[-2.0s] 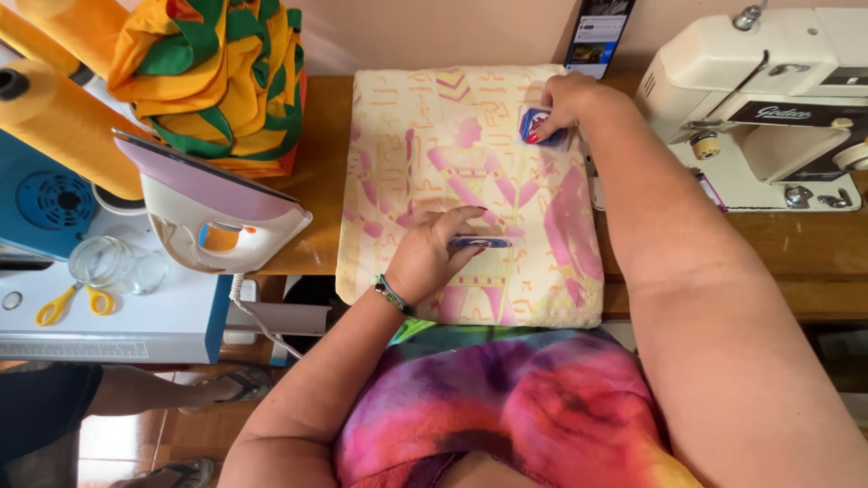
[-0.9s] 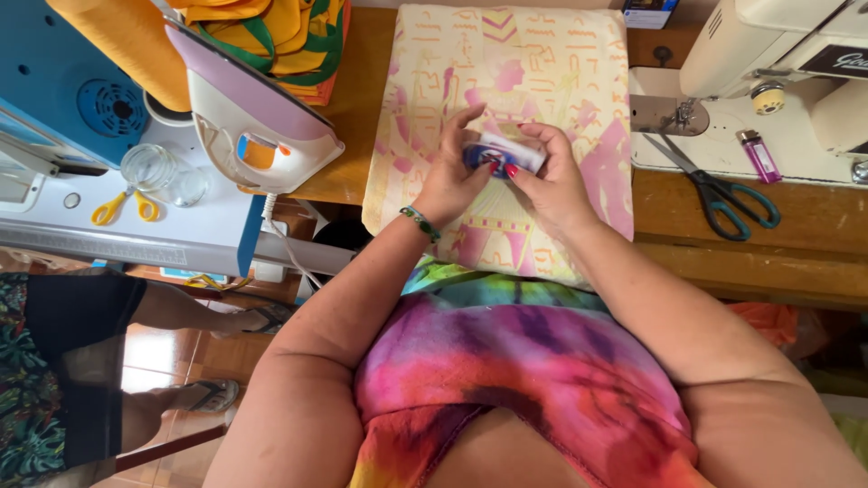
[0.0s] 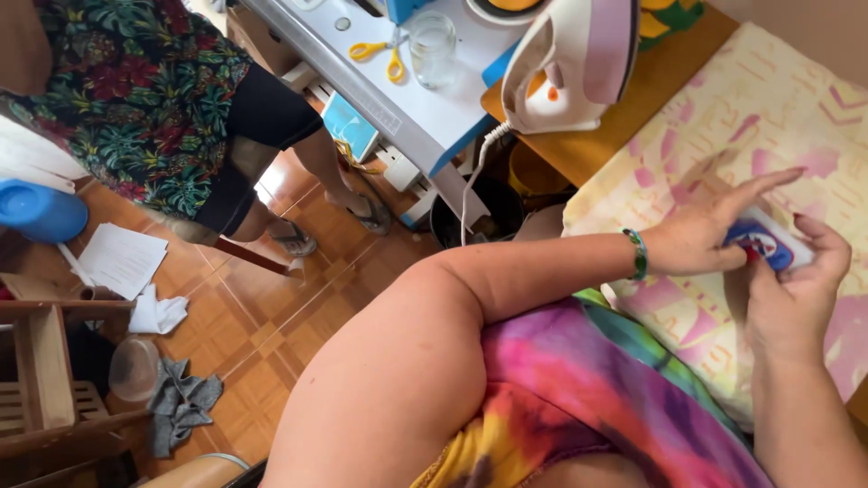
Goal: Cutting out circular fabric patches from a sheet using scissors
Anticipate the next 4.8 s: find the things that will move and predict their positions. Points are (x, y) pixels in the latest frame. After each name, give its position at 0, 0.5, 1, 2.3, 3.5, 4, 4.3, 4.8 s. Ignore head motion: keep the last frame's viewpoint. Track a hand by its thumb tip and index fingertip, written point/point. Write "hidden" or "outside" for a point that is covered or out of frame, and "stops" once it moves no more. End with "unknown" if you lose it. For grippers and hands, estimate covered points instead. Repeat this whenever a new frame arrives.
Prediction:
stack of blue emblem patches: (765, 243) (772, 244) (796, 298) (801, 302) outside outside outside outside
left hand: (733, 255)/(798, 174) (743, 259)/(793, 180) outside (773, 273)/(782, 271) (748, 271)/(763, 274) (756, 277)/(767, 279) (758, 278)/(769, 280) (801, 412)/(850, 388)
right hand: (756, 252)/(809, 226) (761, 253)/(816, 233) (772, 313)/(849, 288) (799, 308)/(867, 288) outside outside outside outside

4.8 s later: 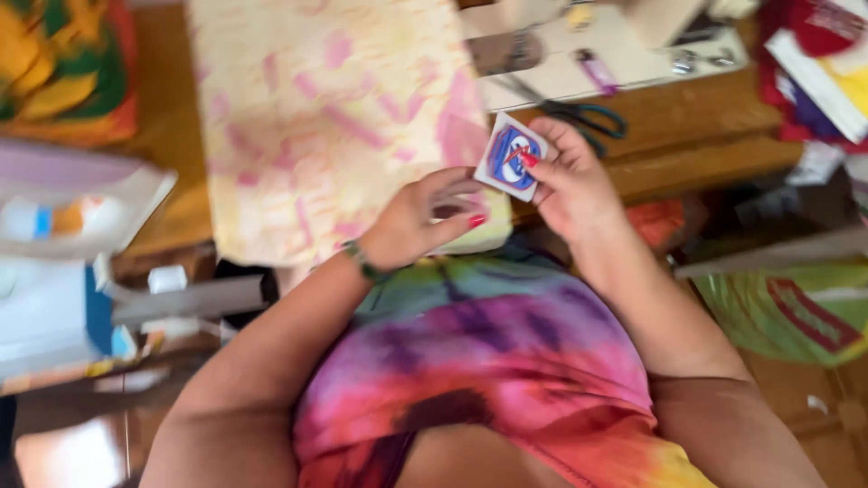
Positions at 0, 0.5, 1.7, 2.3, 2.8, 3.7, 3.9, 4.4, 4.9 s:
stack of blue emblem patches: (513, 157) (442, 174) (438, 197) (437, 203) (439, 204) (427, 203) stops
single blue emblem patch: hidden hidden hidden hidden (440, 215) (523, 143) (582, 112) (629, 91) (626, 97)
left hand: (472, 215)/(476, 170) (423, 184)/(430, 188) (412, 177)/(425, 192) (410, 176)/(426, 197) (412, 183)/(425, 202) (405, 181)/(414, 197) (402, 179)/(412, 197) (404, 174)/(412, 200) (406, 176)/(414, 204)
right hand: (529, 162)/(539, 129) (460, 179)/(463, 152) (458, 221)/(466, 157) (457, 221)/(464, 172) (461, 218)/(470, 187) (546, 142)/(557, 145) (605, 119)/(615, 124) (661, 102)/(667, 107) (660, 108)/(663, 113)

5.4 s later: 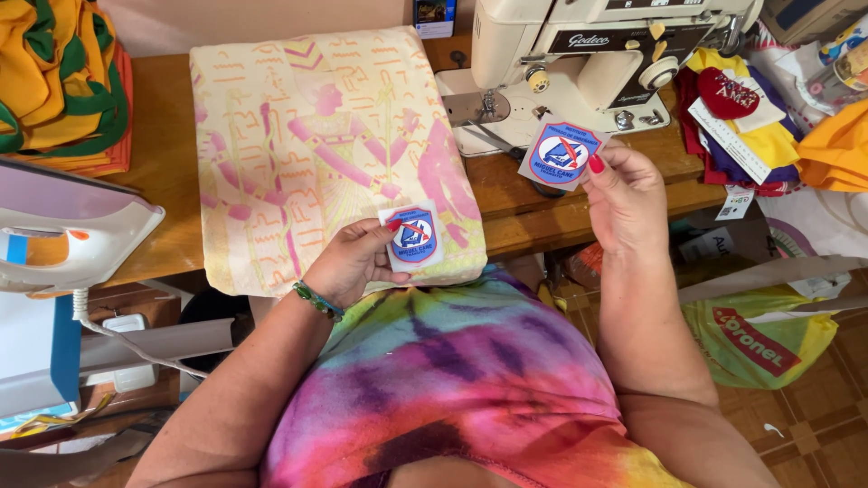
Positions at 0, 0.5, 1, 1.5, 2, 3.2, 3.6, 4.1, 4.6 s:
single blue emblem patch: (563, 155) (557, 156) (556, 159) (552, 160) (503, 192) hidden hidden hidden hidden
left hand: (397, 227)/(403, 238) (400, 227)/(405, 238) (400, 228)/(406, 237) (402, 227)/(408, 237) (406, 224)/(409, 234) (419, 227)/(423, 232) stops
right hand: (590, 162)/(593, 162) (584, 165)/(588, 166) (581, 166)/(584, 168) (578, 168)/(581, 169) (527, 192)/(530, 190) (443, 224)/(450, 223) (437, 221)/(443, 223) (439, 223)/(446, 224) (440, 234)/(445, 220)

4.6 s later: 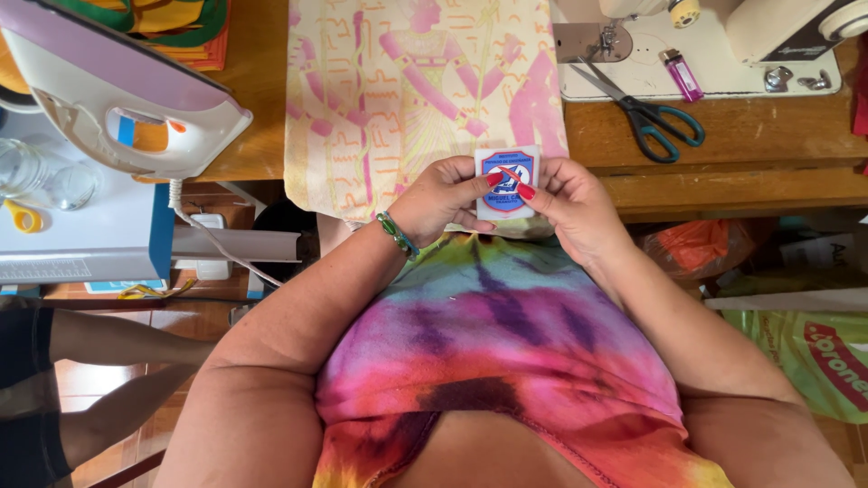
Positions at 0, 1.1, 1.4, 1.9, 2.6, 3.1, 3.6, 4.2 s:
stack of blue emblem patches: (506, 183) (776, 124) stops
left hand: (505, 178)/(508, 179) (469, 127)/(452, 58) (553, 252)/(588, 228) (462, 164)/(431, 90) stops
right hand: (520, 186)/(529, 171) (749, 113)/(763, 97) (605, 121)/(605, 117) (466, 127)/(465, 112) (502, 60)/(506, 57) (491, 69)/(491, 68) (465, 124)/(461, 116) (459, 115)/(457, 110)

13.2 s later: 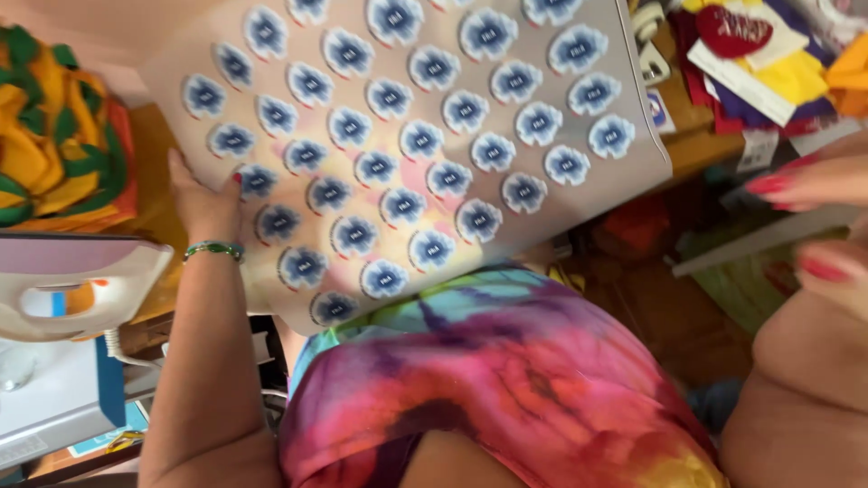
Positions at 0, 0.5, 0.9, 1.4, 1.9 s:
translucent sheet of round blue logos: (400, 142) (394, 143) (390, 138) (397, 145) (371, 149)
left hand: (239, 174)/(175, 147) (237, 176)/(187, 147) (235, 177)/(195, 151) (234, 179)/(212, 153) (234, 177)/(213, 154)
right hand: (798, 250)/(774, 187) (701, 153)/(697, 154) (741, 86)/(734, 70) (675, 157)/(674, 149) (573, 89)/(573, 67)

